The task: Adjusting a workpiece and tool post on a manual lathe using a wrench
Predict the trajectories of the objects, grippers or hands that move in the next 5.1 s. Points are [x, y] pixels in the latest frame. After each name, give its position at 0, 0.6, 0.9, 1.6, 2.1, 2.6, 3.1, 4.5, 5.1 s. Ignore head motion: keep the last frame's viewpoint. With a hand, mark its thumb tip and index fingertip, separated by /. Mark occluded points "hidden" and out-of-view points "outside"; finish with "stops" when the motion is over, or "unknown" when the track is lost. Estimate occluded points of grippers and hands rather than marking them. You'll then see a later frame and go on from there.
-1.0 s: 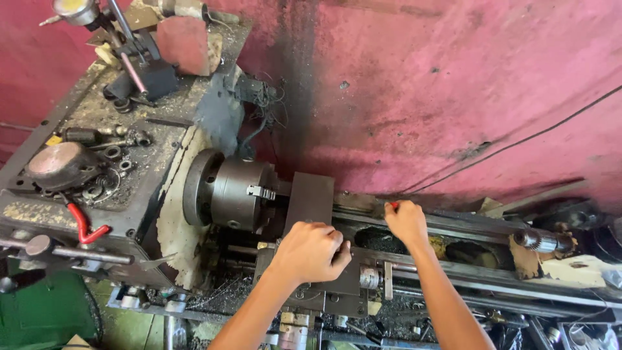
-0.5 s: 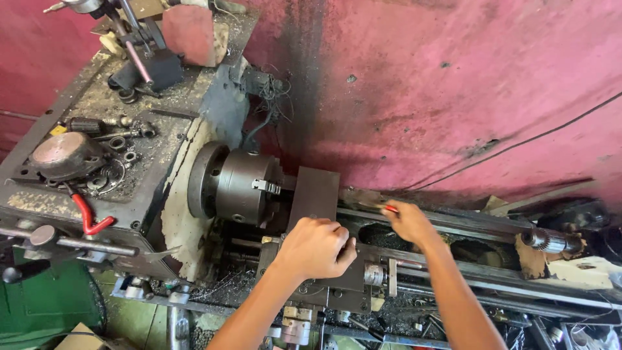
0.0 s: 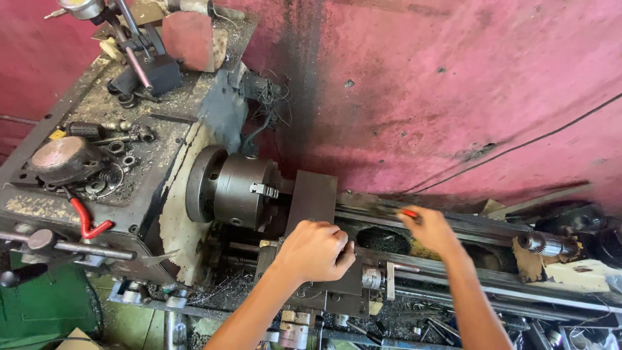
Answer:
red-handled brush: [401, 211] [384, 206] [434, 213] [438, 208] [444, 218] [454, 218] [377, 228] [375, 236] [378, 238]
left hand: [347, 243]/[332, 255] [348, 243]/[333, 252] [348, 243]/[334, 253] [347, 243]/[333, 253] [348, 244]/[333, 254] [347, 245]/[330, 254] [347, 239]/[325, 249] [276, 332]/[272, 332] [259, 349]/outside
right hand: [401, 216]/[398, 213] [385, 214]/[382, 209] [434, 220]/[436, 214] [440, 208]/[443, 211] [445, 218]/[452, 225] [449, 217]/[453, 223] [379, 238]/[381, 230] [377, 240]/[379, 237] [379, 241]/[380, 237]

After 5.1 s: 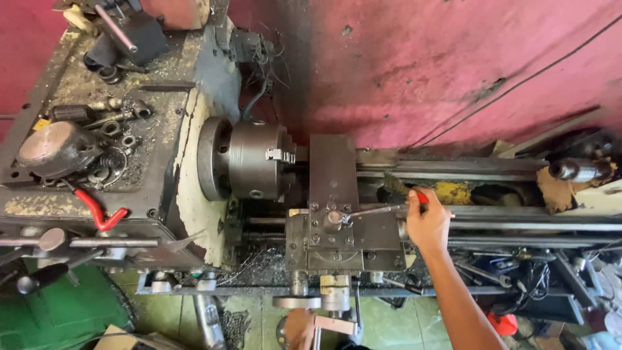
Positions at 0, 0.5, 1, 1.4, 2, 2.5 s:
metal lathe carriage handwheel: [296, 302] [297, 302] [302, 303] [302, 300] [306, 300] [310, 302]
left hand: [300, 318]/[299, 330] [264, 303]/[289, 310] [323, 310]/[312, 319] [327, 304]/[327, 327] [291, 311]/[296, 326] [314, 304]/[304, 321]

